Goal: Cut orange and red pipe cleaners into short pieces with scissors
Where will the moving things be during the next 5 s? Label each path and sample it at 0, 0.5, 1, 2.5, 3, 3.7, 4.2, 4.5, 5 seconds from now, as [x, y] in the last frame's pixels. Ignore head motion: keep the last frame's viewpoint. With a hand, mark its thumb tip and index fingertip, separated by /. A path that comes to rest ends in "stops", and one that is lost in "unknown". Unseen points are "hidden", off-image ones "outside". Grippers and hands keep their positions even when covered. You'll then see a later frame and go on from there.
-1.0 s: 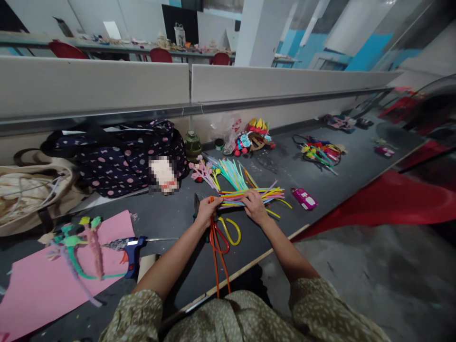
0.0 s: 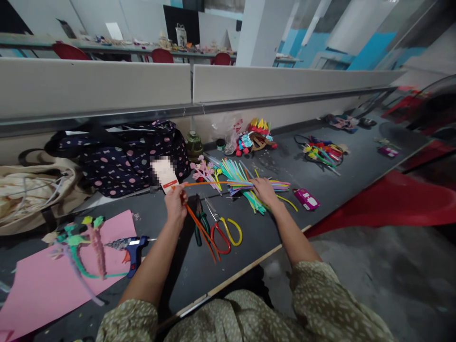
bunch of orange pipe cleaners: [199, 224] [185, 210] [195, 212] [197, 209] [197, 208] [206, 210] [193, 205] [181, 200] [178, 203]
red pipe cleaner: hidden hidden hidden hidden hidden [234, 199] [220, 191] [215, 182] [207, 183]
bundle of multicolored pipe cleaners: [258, 186] [260, 184] [258, 186] [259, 184] [259, 186] [248, 195] [255, 188] [265, 182] [268, 181]
left hand: [185, 186]/[185, 186] [148, 186]/[147, 191] [162, 181]/[163, 186] [195, 187]/[198, 190] [201, 189]/[202, 193] [221, 202]/[215, 206] [204, 193]/[197, 197] [188, 189]/[180, 192] [179, 188]/[174, 192]
right hand: [253, 187]/[248, 182] [252, 186]/[249, 178] [229, 191]/[224, 183] [254, 192]/[252, 190] [255, 189]/[249, 183] [248, 199]/[238, 197] [254, 193]/[246, 189] [262, 183]/[256, 178] [256, 179]/[250, 168]

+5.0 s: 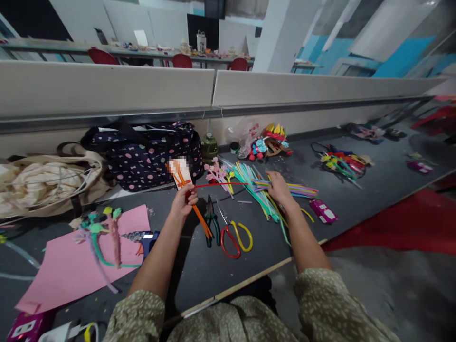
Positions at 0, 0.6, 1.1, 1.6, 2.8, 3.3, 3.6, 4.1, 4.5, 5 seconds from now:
bunch of orange pipe cleaners: [192, 201] [193, 195] [218, 210] [216, 210] [214, 212] [214, 212] [215, 213] [216, 213] [230, 216] [270, 214]
red pipe cleaner: [222, 184] [219, 185] [229, 197] [220, 213] [217, 210] [216, 211] [217, 212] hidden hidden hidden
left hand: [195, 187]/[189, 190] [197, 185]/[195, 191] [221, 194]/[226, 194] [220, 194]/[223, 196] [218, 194]/[219, 195] [218, 195]/[219, 195] [219, 196]/[220, 196] [220, 196]/[221, 196] [239, 204]/[237, 204] [284, 210]/[283, 211]
right hand: [270, 185]/[265, 173] [242, 187]/[237, 188] [240, 201]/[236, 198] [235, 213]/[230, 208] [277, 181]/[272, 177] [282, 194]/[282, 186] [283, 197]/[284, 189] [293, 206]/[291, 207] [299, 219]/[297, 222] [301, 216]/[299, 219]

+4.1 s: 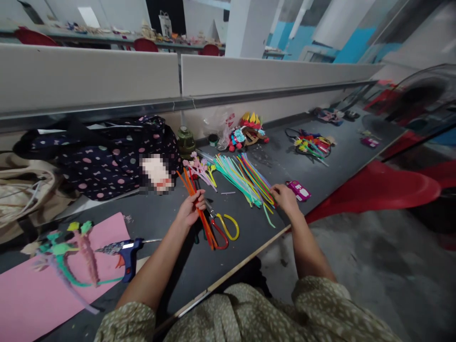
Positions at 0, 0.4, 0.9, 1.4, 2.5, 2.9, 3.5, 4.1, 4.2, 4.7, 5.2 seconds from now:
bunch of orange pipe cleaners: [199, 210] [213, 210] [251, 202] [266, 203] [265, 203] [265, 204] [265, 204] [265, 205] [265, 205] [266, 205] [264, 201]
bundle of multicolored pipe cleaners: [255, 179] [259, 181] [265, 181] [268, 179] [272, 181] [271, 181] [270, 181] [269, 180] [269, 180] [267, 180] [264, 179]
left hand: [201, 192]/[202, 192] [222, 197]/[220, 197] [264, 196]/[263, 197] [273, 192]/[270, 195] [274, 196]/[270, 198] [273, 196]/[270, 197] [275, 196]/[272, 196] [277, 197]/[273, 197] [276, 197]/[273, 197] [278, 196]/[273, 198] [273, 191]/[269, 193]
right hand: [273, 191]/[271, 192] [278, 202]/[277, 205] [280, 198]/[279, 202] [286, 197]/[283, 199] [290, 201]/[285, 199] [288, 201]/[284, 203] [286, 201]/[284, 201] [283, 199]/[281, 204] [281, 200]/[279, 205] [282, 201]/[280, 204] [297, 213]/[295, 216]

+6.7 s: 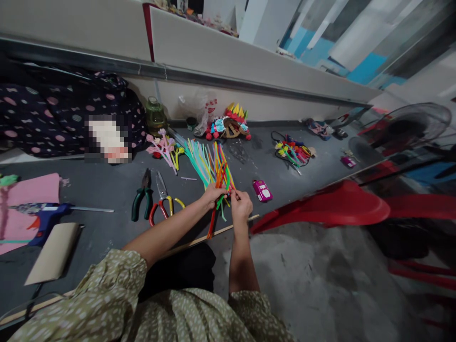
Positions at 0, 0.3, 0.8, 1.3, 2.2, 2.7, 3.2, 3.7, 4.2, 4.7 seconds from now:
bunch of orange pipe cleaners: [217, 196] [216, 197] [220, 195] [219, 205] [212, 210] [206, 235] [157, 272] [114, 273] [52, 277] outside
red pipe cleaner: hidden hidden hidden hidden hidden hidden [151, 283] [117, 271] [55, 271] outside
bundle of multicolored pipe cleaners: [224, 171] [223, 171] [224, 170] [224, 170] [220, 171] [221, 169] [222, 171] [220, 169] [210, 170] [220, 168]
bunch of green pipe cleaners: [226, 182] [226, 182] [229, 184] [229, 185] [222, 184] [220, 200] [189, 243] [150, 221] [77, 212] [11, 197]
left hand: [230, 193]/[226, 189] [229, 194]/[226, 190] [232, 189]/[227, 190] [234, 195]/[226, 197] [225, 199]/[221, 200] [222, 215]/[217, 215] [183, 261]/[175, 261] [141, 250]/[138, 247] [74, 243]/[79, 238] [21, 237]/[27, 230]
right hand: [235, 191]/[232, 192] [235, 191]/[232, 193] [239, 203]/[236, 205] [238, 207]/[235, 209] [226, 192]/[221, 187] [228, 192]/[224, 186] [230, 191]/[227, 188] [220, 183]/[229, 176] [209, 183]/[216, 173] [206, 172]/[210, 165]

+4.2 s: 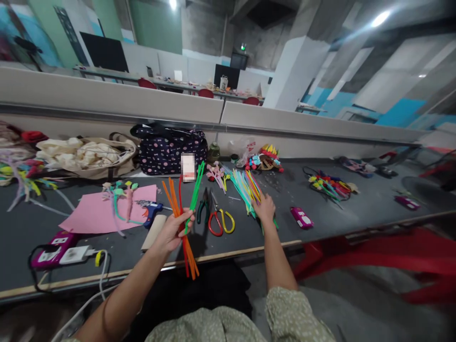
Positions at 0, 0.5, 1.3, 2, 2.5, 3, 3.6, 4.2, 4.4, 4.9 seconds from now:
bunch of orange pipe cleaners: [181, 230] [159, 219] [150, 213] [183, 221] [160, 221] [140, 235] [139, 210] [141, 207] [132, 208] [105, 206]
red pipe cleaner: [182, 227] [161, 216] [152, 210] [186, 215] [161, 215] [141, 234] hidden hidden hidden hidden
bunch of green pipe cleaners: [195, 197] [171, 184] [160, 184] [202, 191] [218, 188] [188, 227] [189, 224] [190, 228] stops
blue hot glue gun: [152, 210] [152, 210] [152, 210] [152, 210] [152, 210] [152, 210] [154, 212] [148, 211] [144, 211] [141, 212]
left hand: [194, 212]/[190, 213] [171, 205]/[170, 203] [165, 203]/[162, 202] [200, 215]/[196, 214] [170, 206]/[171, 203] [147, 216]/[145, 210] [146, 219]/[141, 222] [145, 217]/[141, 216] [139, 216]/[132, 217] [112, 216]/[109, 216]
right hand: [254, 201]/[259, 193] [250, 193]/[252, 188] [273, 202]/[276, 200] [199, 196]/[196, 194] [213, 192]/[214, 190] [181, 223]/[186, 213] [182, 224]/[183, 219] [184, 229]/[184, 225] stops

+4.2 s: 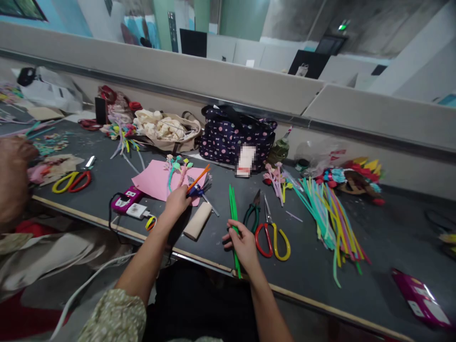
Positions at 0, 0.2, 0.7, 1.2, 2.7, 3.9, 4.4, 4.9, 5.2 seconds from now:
bunch of orange pipe cleaners: [192, 185] [184, 183] [164, 174] [160, 175] [165, 177] [257, 235] [260, 237] [246, 228] [243, 211]
red pipe cleaner: hidden hidden hidden hidden [169, 176] [250, 224] [253, 227] [241, 220] [243, 210]
bunch of green pipe cleaners: [235, 229] [234, 229] [236, 228] [219, 228] [229, 219] [227, 235] stops
left hand: [193, 197]/[189, 195] [188, 194]/[182, 192] [167, 185]/[165, 183] [165, 181]/[161, 180] [178, 180]/[175, 181] [148, 186]/[140, 187] [137, 186]/[129, 185] [209, 191]/[207, 196] [256, 190]/[254, 187]
right hand: [230, 227]/[228, 222] [229, 228]/[227, 222] [232, 227]/[229, 221] [210, 234]/[215, 217] [219, 229]/[220, 215] [255, 249]/[250, 238] [256, 251]/[252, 239] [243, 239]/[240, 231] [238, 221]/[236, 219]

